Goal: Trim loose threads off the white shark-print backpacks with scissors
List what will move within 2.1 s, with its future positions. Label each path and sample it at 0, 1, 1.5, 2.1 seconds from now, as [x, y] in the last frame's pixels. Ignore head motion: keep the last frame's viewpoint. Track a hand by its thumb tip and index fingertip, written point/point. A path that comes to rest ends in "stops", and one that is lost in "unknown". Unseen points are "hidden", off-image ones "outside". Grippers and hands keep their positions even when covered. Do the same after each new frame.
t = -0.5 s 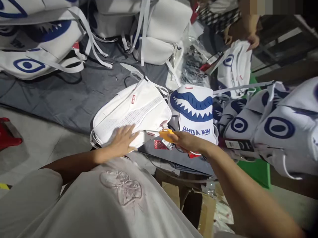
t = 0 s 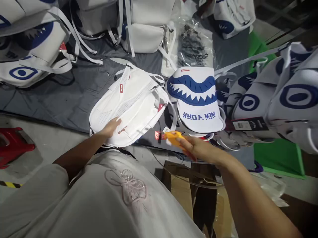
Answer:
orange-handled scissors: [175, 139] [144, 144] [133, 146] [135, 145]
left hand: [123, 122]/[125, 118] [102, 107]/[106, 110] [103, 104]/[113, 111] [101, 102]/[115, 111]

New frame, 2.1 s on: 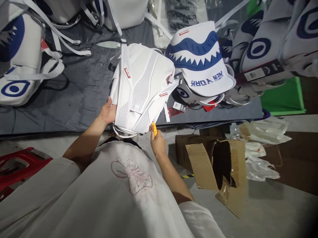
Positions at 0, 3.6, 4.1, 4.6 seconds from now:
orange-handled scissors: [154, 128] [147, 105] [153, 128] hidden
white shark-print backpack: [143, 89] [129, 96] [122, 88] [124, 83]
left hand: [111, 95]/[126, 101] [134, 79]/[129, 90] [123, 69]/[124, 83] [136, 73]/[133, 83]
right hand: [152, 133]/[155, 134] [149, 105]/[153, 106] [154, 126]/[160, 130] unknown

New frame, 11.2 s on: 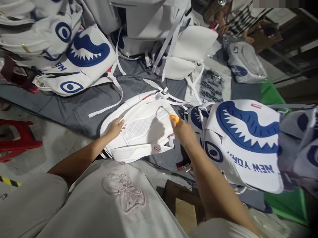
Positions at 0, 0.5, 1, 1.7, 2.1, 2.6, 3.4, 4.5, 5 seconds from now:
orange-handled scissors: [173, 119] [186, 149] [195, 158] [139, 160] [134, 162] [147, 156] [143, 167] hidden hidden
white shark-print backpack: [139, 127] [143, 125] [151, 123] [149, 122] [150, 121] [154, 119] [153, 120] [149, 126] [166, 122]
left hand: [124, 120]/[124, 117] [137, 160]/[144, 148] [152, 146]/[154, 136] [118, 116]/[118, 120] [127, 117]/[133, 125] [128, 115]/[137, 124] [128, 115]/[137, 125] [125, 151]/[141, 148] [154, 127]/[162, 115]
right hand: [166, 122]/[170, 127] [180, 155]/[182, 156] [188, 163]/[190, 165] [137, 164]/[138, 165] [133, 166]/[136, 167] [144, 156]/[147, 158] [140, 168]/[141, 172] unknown

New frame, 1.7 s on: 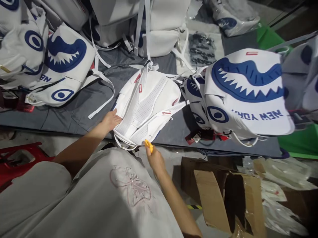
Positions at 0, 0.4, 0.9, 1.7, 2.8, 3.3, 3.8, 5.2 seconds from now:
orange-handled scissors: [149, 145] [144, 149] [155, 140] [154, 151] hidden hidden [140, 152] hidden
white shark-print backpack: [147, 107] [148, 106] [151, 103] [150, 104] [148, 111] [160, 97] [125, 105] [154, 101]
left hand: [116, 111]/[117, 115] [124, 109]/[133, 114] [125, 106]/[136, 113] [125, 106]/[136, 113] [133, 141]/[147, 134] [150, 106]/[155, 93] [109, 152]/[111, 151] [166, 104]/[157, 101]
right hand: [148, 149]/[149, 150] [144, 153]/[147, 153] [152, 141]/[156, 142] [151, 153]/[153, 156] unknown

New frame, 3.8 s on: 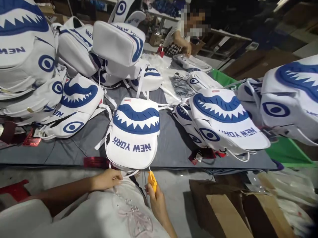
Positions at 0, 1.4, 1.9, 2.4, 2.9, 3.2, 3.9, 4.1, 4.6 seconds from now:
orange-handled scissors: [152, 180] hidden hidden [177, 163] [161, 169] [148, 158] [158, 170] [158, 176] [152, 166]
white shark-print backpack: [134, 134] [160, 130] [159, 130] [155, 131] [160, 134] stops
left hand: [124, 184]/[125, 183] [171, 132]/[162, 130] [171, 128]/[161, 132] [163, 128]/[155, 131] [163, 126]/[155, 131] [165, 126]/[156, 131] [161, 123]/[153, 128] [161, 123]/[153, 128] [171, 132]/[162, 134]

